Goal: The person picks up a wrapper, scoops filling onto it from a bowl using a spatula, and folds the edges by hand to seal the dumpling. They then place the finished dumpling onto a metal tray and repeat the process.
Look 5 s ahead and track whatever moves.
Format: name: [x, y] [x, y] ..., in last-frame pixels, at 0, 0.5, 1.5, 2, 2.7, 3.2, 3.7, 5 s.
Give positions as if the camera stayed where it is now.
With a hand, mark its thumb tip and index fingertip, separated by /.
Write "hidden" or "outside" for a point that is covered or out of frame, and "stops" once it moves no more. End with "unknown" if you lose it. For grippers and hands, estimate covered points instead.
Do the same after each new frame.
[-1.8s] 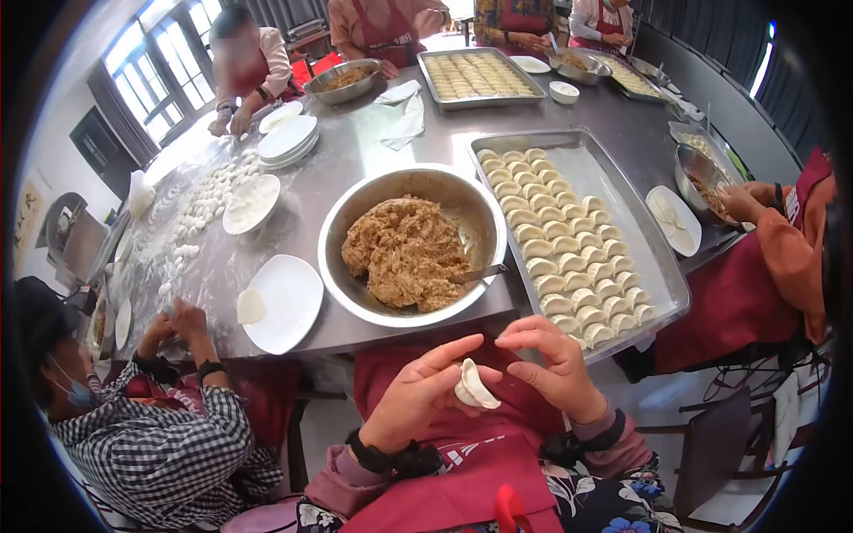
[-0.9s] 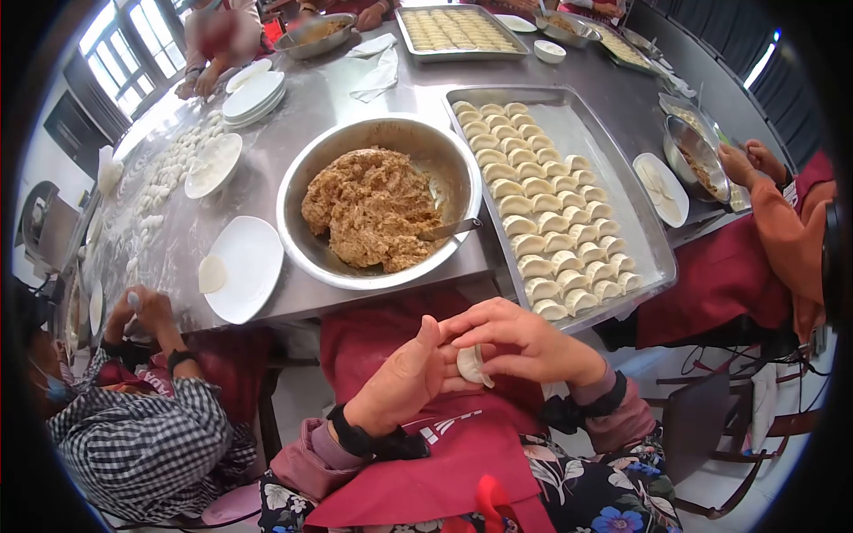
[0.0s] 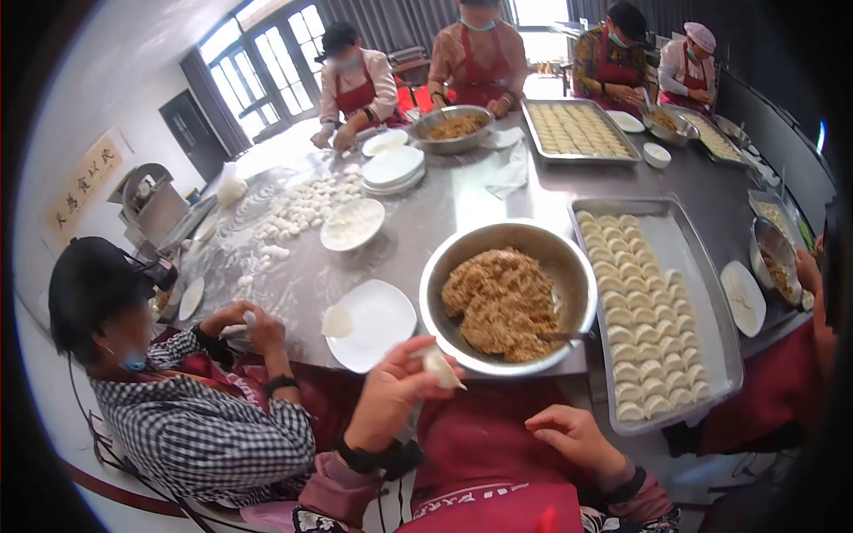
folded white dumpling: [441, 368] [347, 238] [378, 256] [514, 324] [535, 354] [569, 380] [561, 411] hidden
left hand: [425, 368]/[420, 331] [354, 236]/[346, 225] [371, 247]/[373, 237] [503, 318]/[503, 301] [531, 357]/[531, 331] [544, 337]/[588, 350] [564, 343]/[598, 379] [546, 374]/[575, 397]
right hand: [539, 439]/[532, 428] [540, 412]/[535, 408] [550, 412]/[543, 409] [566, 374]/[575, 359] [548, 365]/[557, 350] [607, 390]/[602, 348] [577, 409]/[566, 397] [550, 428]/[544, 419]

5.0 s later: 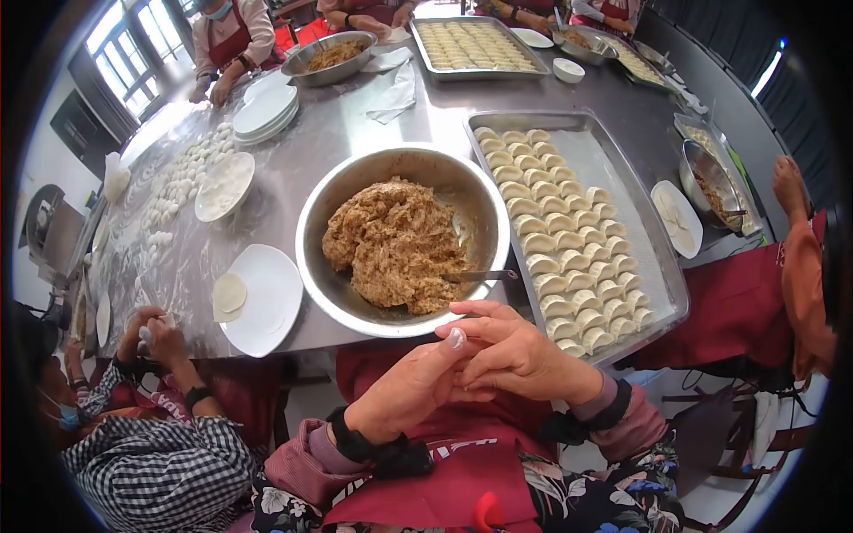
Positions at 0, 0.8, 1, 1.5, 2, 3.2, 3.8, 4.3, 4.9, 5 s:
folded white dumpling: hidden [491, 373] [488, 376] [563, 329] [599, 174] [589, 181] stops
left hand: [453, 328]/[497, 346] [459, 331]/[511, 342] [457, 330]/[513, 345] [530, 323]/[565, 313] [306, 342]/[339, 309] [306, 318]/[332, 301] [226, 327]/[220, 320] [219, 291]/[213, 275] [219, 286]/[216, 286] [220, 281]/[216, 281]
right hand: [475, 389]/[464, 380] [495, 382]/[481, 361] [508, 373]/[496, 347] [573, 337]/[569, 307] [599, 173]/[597, 168] [597, 178]/[594, 177] [617, 188]/[612, 179] [568, 347]/[563, 332] [522, 295]/[528, 270] [511, 290]/[515, 263]

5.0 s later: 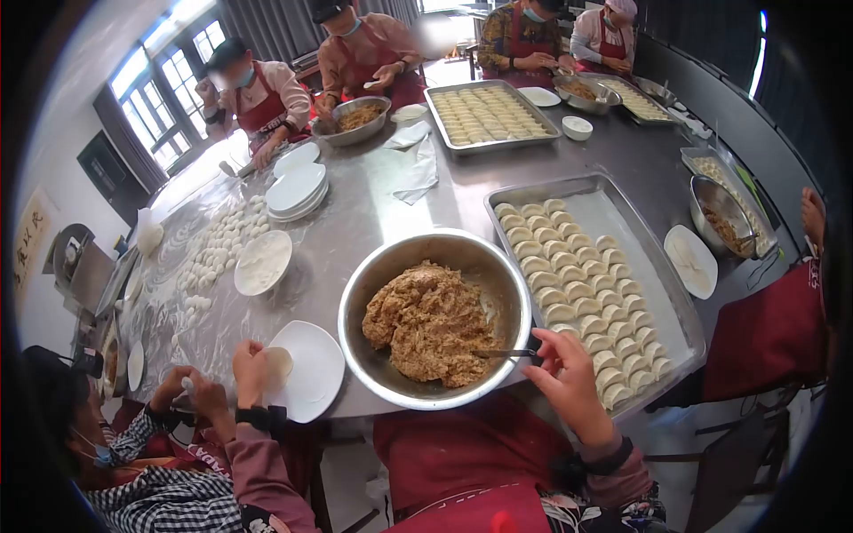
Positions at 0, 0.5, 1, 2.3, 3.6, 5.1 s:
round dumpling wrapper: [276, 364] [317, 376] [328, 401] [373, 404] [366, 406] [399, 391]
flat metal spatula: [505, 353] [482, 347] [489, 342] [475, 376] [497, 352] [456, 392]
left hand: [263, 351]/[259, 351] [300, 389]/[305, 373] [318, 405]/[322, 388] [342, 410]/[365, 389] [332, 413]/[354, 392] [347, 393]/[394, 369]
right hand: [531, 366]/[534, 342] [486, 349]/[484, 343] [489, 340]/[488, 336] [495, 396]/[489, 384] [520, 344]/[510, 342] [499, 388]/[485, 383]

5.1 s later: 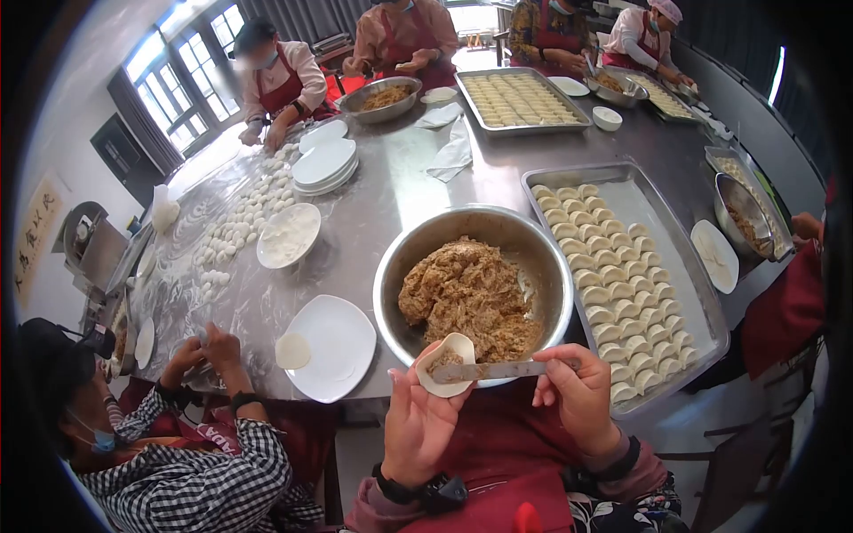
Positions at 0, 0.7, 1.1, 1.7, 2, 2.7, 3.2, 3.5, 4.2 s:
round dumpling wrapper: [446, 365] [396, 367] [401, 369] [413, 372] [428, 368] [422, 376] [417, 380] [457, 399] [477, 406]
flat metal spatula: [501, 369] [543, 320] [531, 325] [531, 326] [487, 362] [478, 384] [552, 332] [536, 327] [548, 328]
left hand: [390, 367]/[439, 343] [348, 375]/[389, 351] [357, 377]/[393, 353] [373, 379]/[406, 354] [381, 373]/[413, 347] [374, 381]/[413, 354] [372, 384]/[407, 360] [415, 392]/[451, 373] [461, 408]/[480, 384]
right hand: [550, 362]/[536, 357] [570, 328]/[563, 318] [550, 335]/[545, 324] [576, 328]/[563, 320] [547, 383]/[534, 374] [535, 398]/[524, 388] [593, 333]/[585, 329] [562, 329]/[560, 320] [494, 422]/[493, 414]

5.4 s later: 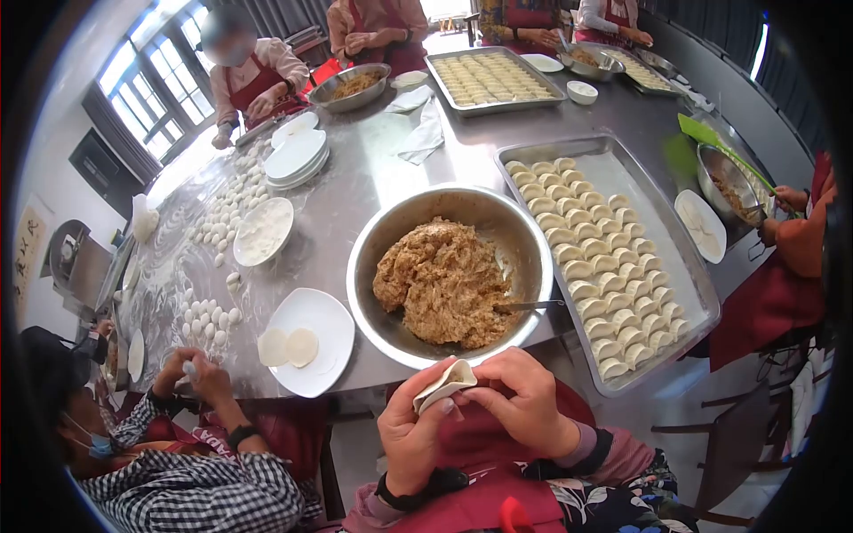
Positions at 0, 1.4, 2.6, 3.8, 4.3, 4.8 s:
round dumpling wrapper: [445, 385] [442, 392] [444, 400] [452, 395] [453, 395] [463, 400]
left hand: [450, 401]/[438, 365] [444, 397]/[442, 371] [455, 407]/[444, 370] [456, 401]/[455, 371] [448, 399]/[439, 365] [461, 405]/[461, 377]

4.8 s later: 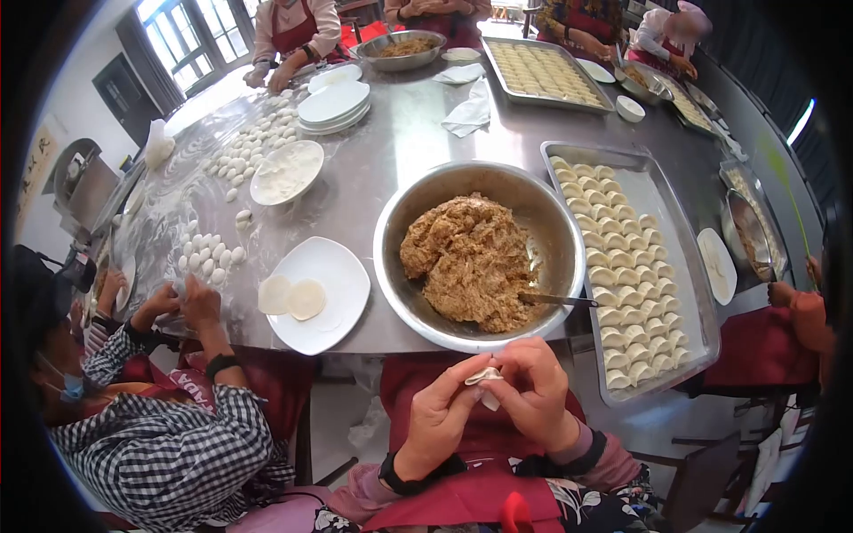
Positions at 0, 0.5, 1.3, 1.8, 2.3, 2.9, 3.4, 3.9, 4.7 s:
round dumpling wrapper: [485, 384] [483, 386] [486, 386] [497, 422] [535, 440] [542, 448] [520, 433] [503, 406] [527, 369]
left hand: [480, 389]/[486, 360] [483, 391]/[486, 356] [480, 394]/[481, 346] [492, 406]/[488, 360] [544, 434]/[541, 404] [498, 442]/[565, 404] [460, 420]/[538, 407] [451, 381]/[516, 369] [505, 330]/[550, 325]
right hand: [484, 381]/[495, 367] [484, 379]/[491, 373] [486, 383]/[494, 368] [490, 408]/[483, 404] [538, 436]/[535, 428] [547, 439]/[545, 420] [550, 411]/[533, 383] [523, 397]/[510, 370] [535, 364]/[526, 350]

